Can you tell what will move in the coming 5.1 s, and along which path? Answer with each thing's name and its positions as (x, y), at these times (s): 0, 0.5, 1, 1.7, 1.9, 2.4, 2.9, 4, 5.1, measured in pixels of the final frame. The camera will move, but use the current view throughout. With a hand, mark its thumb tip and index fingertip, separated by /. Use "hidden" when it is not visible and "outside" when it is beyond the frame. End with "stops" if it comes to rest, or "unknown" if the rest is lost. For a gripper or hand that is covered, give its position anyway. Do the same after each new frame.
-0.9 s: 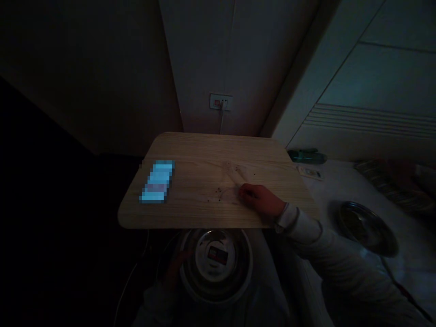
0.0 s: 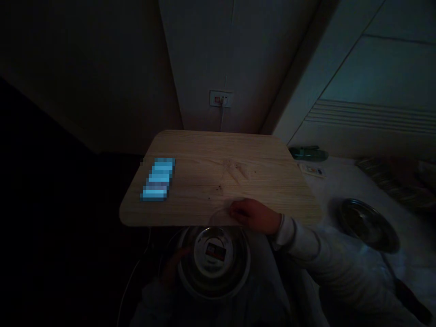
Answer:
clear plastic scraper: (220, 216) (220, 203) (232, 190) (227, 194) (226, 197) (225, 201) (224, 202) (224, 195) (219, 197)
steel bowl with label: (214, 259) (213, 259) (214, 259) (213, 259) (213, 260) (213, 259) (214, 258) (209, 258) (205, 259)
right hand: (232, 214)/(232, 220) (229, 209)/(227, 208) (243, 195)/(240, 195) (237, 197)/(233, 198) (237, 199)/(234, 200) (238, 205)/(234, 205) (236, 208)/(233, 208) (233, 200)/(231, 201) (229, 200)/(226, 202)

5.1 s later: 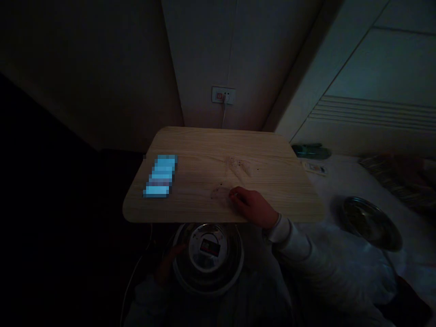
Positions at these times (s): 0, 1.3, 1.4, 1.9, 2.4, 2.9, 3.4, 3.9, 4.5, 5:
clear plastic scraper: (221, 194) (227, 192) (228, 190) (224, 198) (223, 197) (218, 204) (213, 205) (234, 187) (230, 183) (223, 193)
right hand: (232, 197)/(229, 199) (237, 193)/(234, 194) (238, 193)/(235, 194) (236, 199)/(233, 200) (235, 198)/(232, 199) (230, 205)/(227, 206) (223, 211)/(220, 210) (242, 193)/(240, 193) (239, 185)/(237, 185) (236, 195)/(231, 193)

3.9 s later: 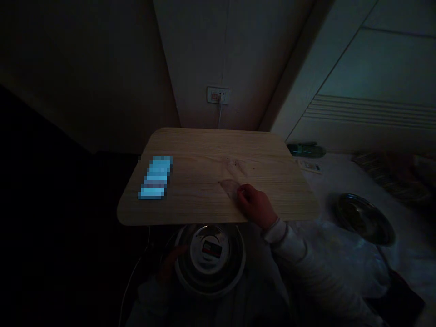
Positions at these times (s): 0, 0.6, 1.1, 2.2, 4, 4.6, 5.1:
clear plastic scraper: (230, 187) (226, 183) (219, 194) (216, 202) (229, 176) (248, 155) (232, 152)
left hand: (183, 255)/(185, 252) (182, 252)/(185, 251) (182, 254)/(183, 252) (178, 258)/(180, 253) (183, 238)/(187, 233) (193, 238)/(197, 230) (186, 236)/(191, 227)
right hand: (238, 193)/(237, 193) (235, 185)/(233, 185) (232, 195)/(228, 193) (228, 205)/(224, 203) (234, 181)/(233, 181) (253, 158)/(253, 158) (238, 157)/(239, 158)

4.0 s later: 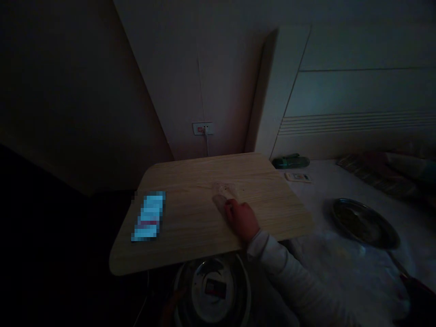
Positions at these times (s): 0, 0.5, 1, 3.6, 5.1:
clear plastic scraper: (220, 203) (236, 179) (221, 178) (210, 203) (205, 214)
steel bowl with label: (213, 292) (215, 292) (215, 293) (220, 298) (213, 296)
left hand: (181, 281)/(185, 273) (191, 278)/(194, 267) (183, 278)/(188, 266) (188, 298)/(188, 294) (183, 298)/(186, 296)
right hand: (225, 207)/(225, 206) (240, 181)/(240, 181) (227, 181)/(228, 182) (221, 205)/(220, 204) (216, 215)/(216, 214)

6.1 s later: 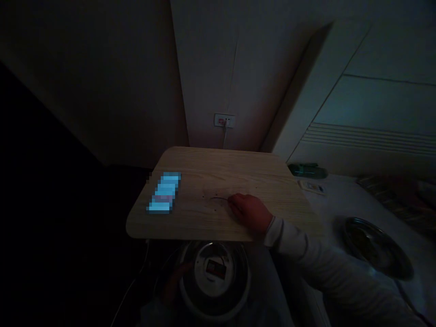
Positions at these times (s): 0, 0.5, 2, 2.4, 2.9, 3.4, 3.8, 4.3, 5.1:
clear plastic scraper: (219, 199) (211, 191) (213, 213) (222, 204) (215, 213) (217, 218) (219, 223) (216, 220) (228, 209)
right hand: (230, 205)/(228, 204) (220, 192)/(219, 192) (221, 204)/(216, 204) (234, 205)/(228, 203) (227, 214)/(220, 213) (229, 219)/(222, 218) (231, 224)/(225, 223) (228, 220)/(222, 220) (240, 211)/(234, 210)

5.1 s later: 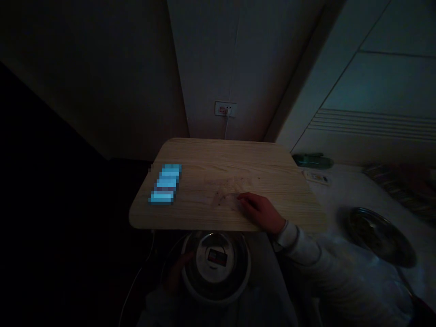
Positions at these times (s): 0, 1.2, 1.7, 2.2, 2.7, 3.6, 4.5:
clear plastic scraper: (230, 200) (222, 207) (217, 227) (232, 191) (238, 198) (233, 205) (218, 224)
right hand: (241, 201)/(236, 201) (236, 208)/(229, 208) (230, 222)/(224, 224) (243, 192)/(238, 191) (250, 199)/(244, 200) (246, 206)/(239, 206) (232, 222)/(225, 223)

